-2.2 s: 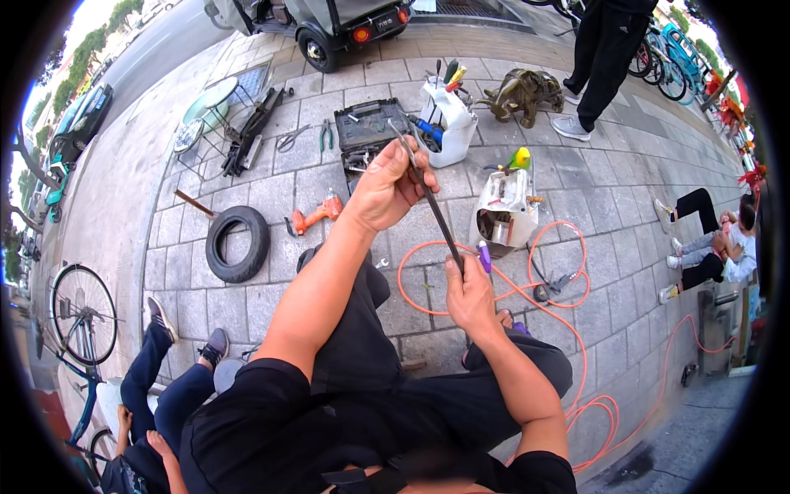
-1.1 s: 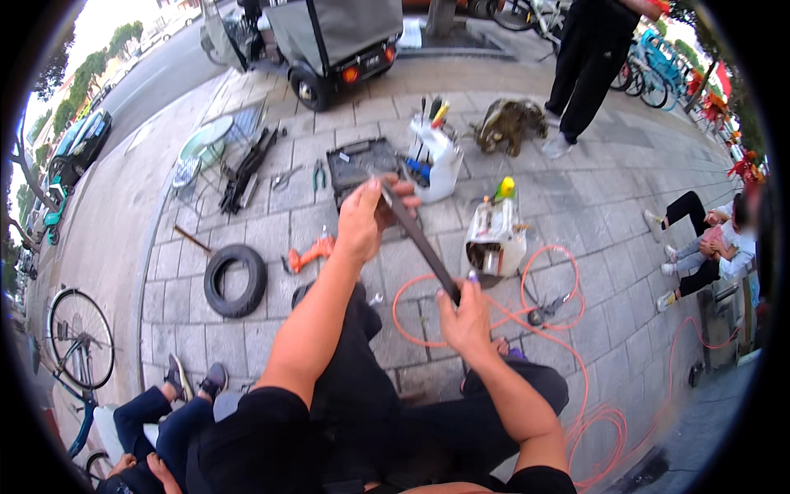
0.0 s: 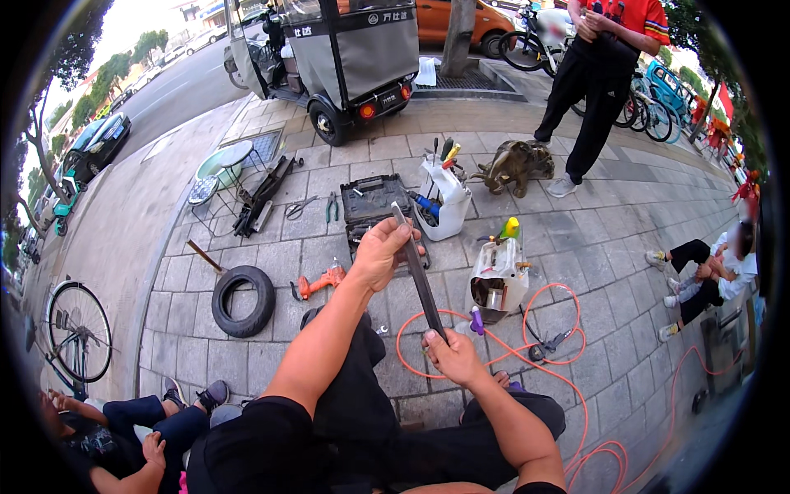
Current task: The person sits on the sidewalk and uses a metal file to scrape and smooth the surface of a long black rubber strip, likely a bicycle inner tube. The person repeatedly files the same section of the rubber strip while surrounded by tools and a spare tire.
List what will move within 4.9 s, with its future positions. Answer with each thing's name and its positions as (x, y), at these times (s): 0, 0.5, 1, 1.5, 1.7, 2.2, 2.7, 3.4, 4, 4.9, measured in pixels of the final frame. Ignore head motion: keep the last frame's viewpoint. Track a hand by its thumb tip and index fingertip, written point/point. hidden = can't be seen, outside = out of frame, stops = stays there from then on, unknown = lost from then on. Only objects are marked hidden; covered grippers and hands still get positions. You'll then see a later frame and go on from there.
long flat dark metal file with a shiny ground tip: (422, 284) (421, 284) (423, 283) (424, 288) (425, 287) (415, 286) (417, 292) (414, 286) (410, 309) (397, 305)
left hand: (407, 226)/(410, 225) (398, 218)/(408, 225) (412, 229)/(412, 220) (418, 236)/(414, 222) (406, 221)/(410, 221) (386, 212)/(391, 219) (393, 216)/(398, 220) (396, 213)/(403, 210) (409, 243)/(415, 237) (395, 236)/(405, 242)
right hand: (430, 334)/(425, 347) (429, 334)/(424, 348) (432, 333)/(426, 349) (432, 335)/(426, 352) (431, 336)/(425, 354) (425, 329)/(421, 348) (422, 335)/(418, 350) (417, 330)/(414, 345) (404, 349)/(400, 367) (393, 344)/(389, 361)

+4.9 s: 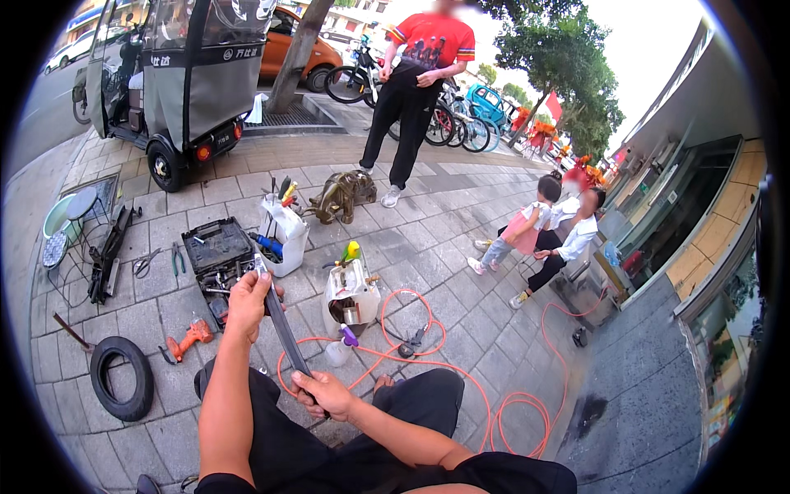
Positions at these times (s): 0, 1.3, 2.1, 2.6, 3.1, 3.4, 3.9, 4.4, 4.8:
long flat dark metal file with a shiny ground tip: (286, 337) (295, 339) (294, 341) (295, 341) (296, 338) (298, 339) (304, 338) (303, 332) (303, 328)
left hand: (267, 274)/(275, 278) (281, 277)/(284, 283) (282, 279)/(285, 284) (282, 280)/(288, 285) (279, 276)/(284, 278) (280, 280)/(287, 283) (286, 281)/(292, 285) (280, 276)/(293, 281) (272, 272)/(284, 256)
right hand: (297, 372)/(299, 390) (301, 379)/(300, 394) (300, 379)/(300, 396) (301, 379)/(301, 396) (303, 376)/(301, 394) (304, 377)/(304, 394) (309, 378)/(308, 393) (313, 374)/(313, 388) (317, 369)/(320, 381)

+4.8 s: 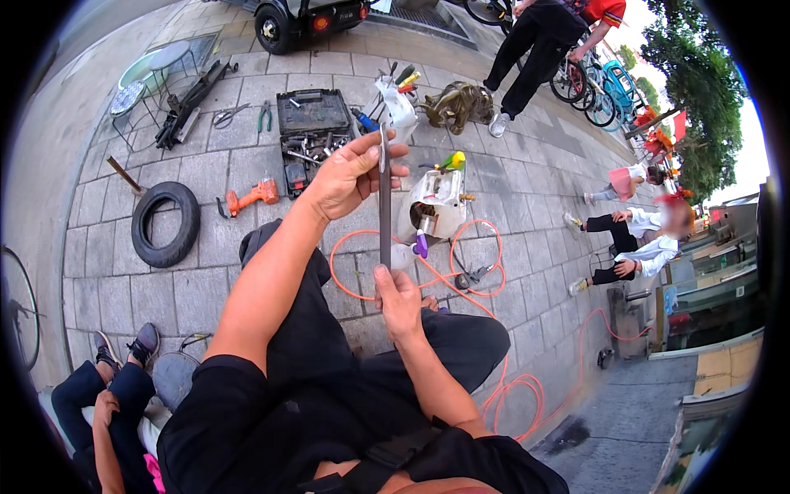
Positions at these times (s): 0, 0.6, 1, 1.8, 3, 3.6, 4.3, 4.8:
long flat dark metal file with a shiny ground tip: (385, 220) (390, 235) (388, 234) (390, 235) (391, 239) (385, 247) (391, 230) (391, 227)
left hand: (376, 148)/(393, 136) (386, 158)/(398, 145) (382, 147)/(393, 147) (384, 155)/(396, 150) (393, 176)/(401, 155) (392, 172)/(397, 152) (380, 155)/(393, 161) (383, 158)/(393, 161)
right hand: (381, 268)/(377, 282) (380, 269)/(389, 283) (379, 268)/(388, 284) (380, 271)/(388, 287) (380, 278)/(383, 293) (389, 279)/(377, 303) (386, 282)/(382, 276) (389, 280)/(382, 278)

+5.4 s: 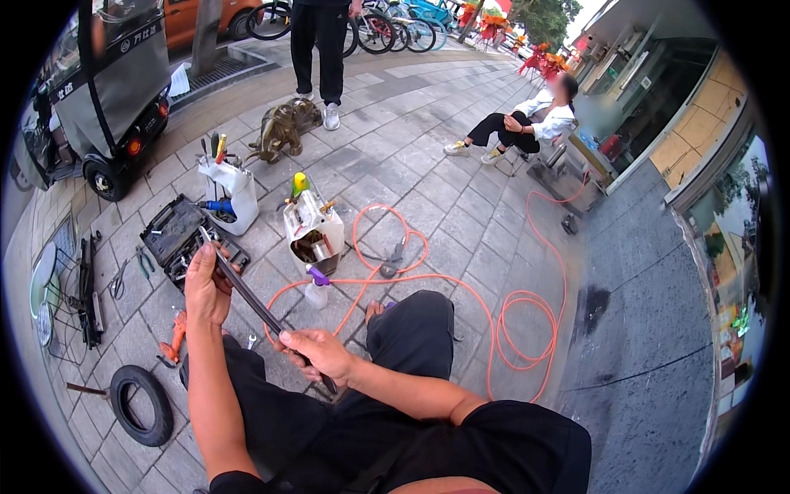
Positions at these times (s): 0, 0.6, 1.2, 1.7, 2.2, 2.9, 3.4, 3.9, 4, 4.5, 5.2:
long flat dark metal file with a shiny ground tip: (263, 314) (265, 313) (266, 314) (270, 308) (273, 308) (277, 316) (272, 314) (273, 313) (272, 312) (270, 329) (240, 305)
left hand: (208, 244)/(219, 245) (210, 244)/(221, 246) (214, 244)/(224, 245) (217, 248)/(229, 237) (220, 251)/(232, 232) (231, 255)/(235, 242) (236, 254)/(238, 258) (237, 251)/(239, 259) (229, 246)/(233, 255) (217, 247)/(221, 247) (188, 238)/(197, 241)
right hand: (286, 335)/(280, 352) (289, 332)/(282, 352) (289, 330)/(281, 351) (297, 329)/(286, 349) (303, 323)/(290, 353) (310, 329)/(306, 363) (294, 336)/(294, 363) (292, 337)/(297, 364) (289, 335)/(295, 364) (280, 342)/(289, 372) (270, 343)/(274, 359)

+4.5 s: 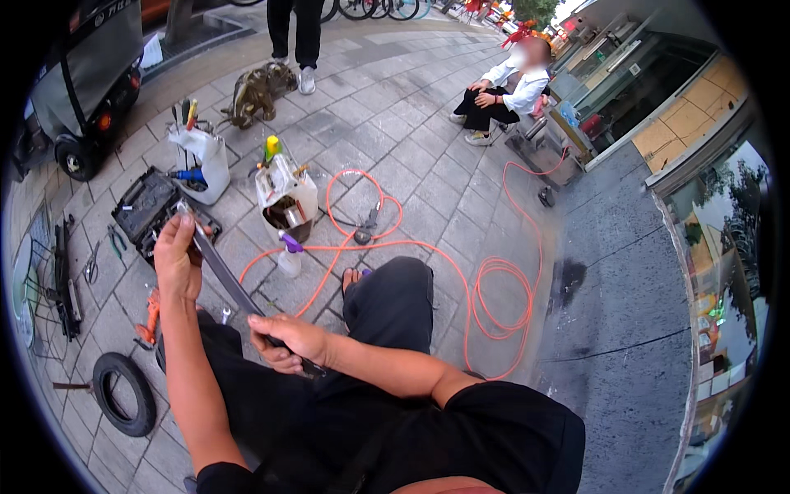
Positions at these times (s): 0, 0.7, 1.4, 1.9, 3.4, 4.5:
long flat dark metal file with a shiny ground tip: (242, 300) (211, 275) (222, 273) stops
left hand: (185, 214)/(189, 214) (155, 206)/(165, 209) (170, 210)/(173, 203) (175, 211)/(183, 209) (180, 211)/(181, 197) (176, 217)/(169, 184)
right hand: (253, 313)/(264, 346) (244, 315)/(249, 332) (253, 313)/(259, 326) (257, 318)/(264, 332) stops

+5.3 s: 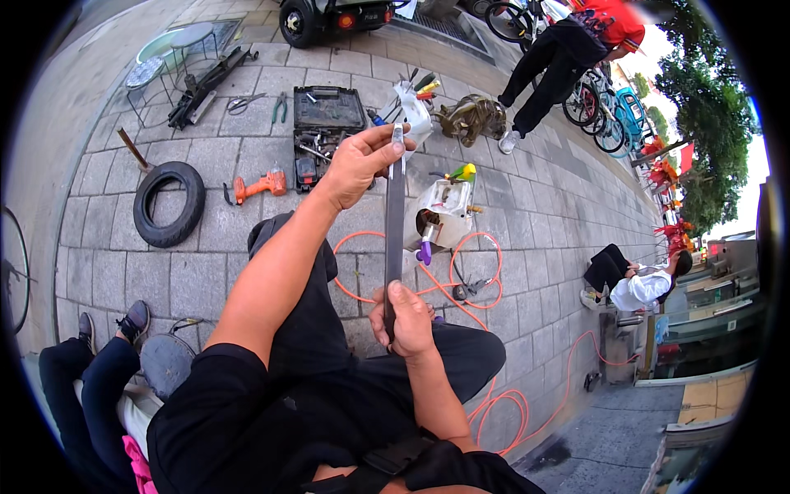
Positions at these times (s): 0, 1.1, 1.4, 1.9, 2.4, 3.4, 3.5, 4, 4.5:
long flat dark metal file with a shiny ground tip: (394, 237) (397, 237) (400, 238) (400, 244) (392, 250) (397, 223) (395, 216) (425, 196) (456, 203)
left hand: (401, 144)/(408, 132) (391, 138)/(405, 138) (395, 142)/(406, 139) (405, 148)/(410, 144) (398, 140)/(398, 149) (388, 139)/(398, 149) (378, 133)/(389, 143) (386, 126)/(395, 131) (410, 139)/(415, 141)
right hand: (395, 284)/(376, 300) (411, 279)/(390, 309) (412, 279)/(394, 314) (407, 283)/(393, 322) (403, 284)/(386, 319) (396, 273)/(389, 286) (402, 265)/(401, 278) (439, 238)/(442, 239) (478, 243)/(487, 234)

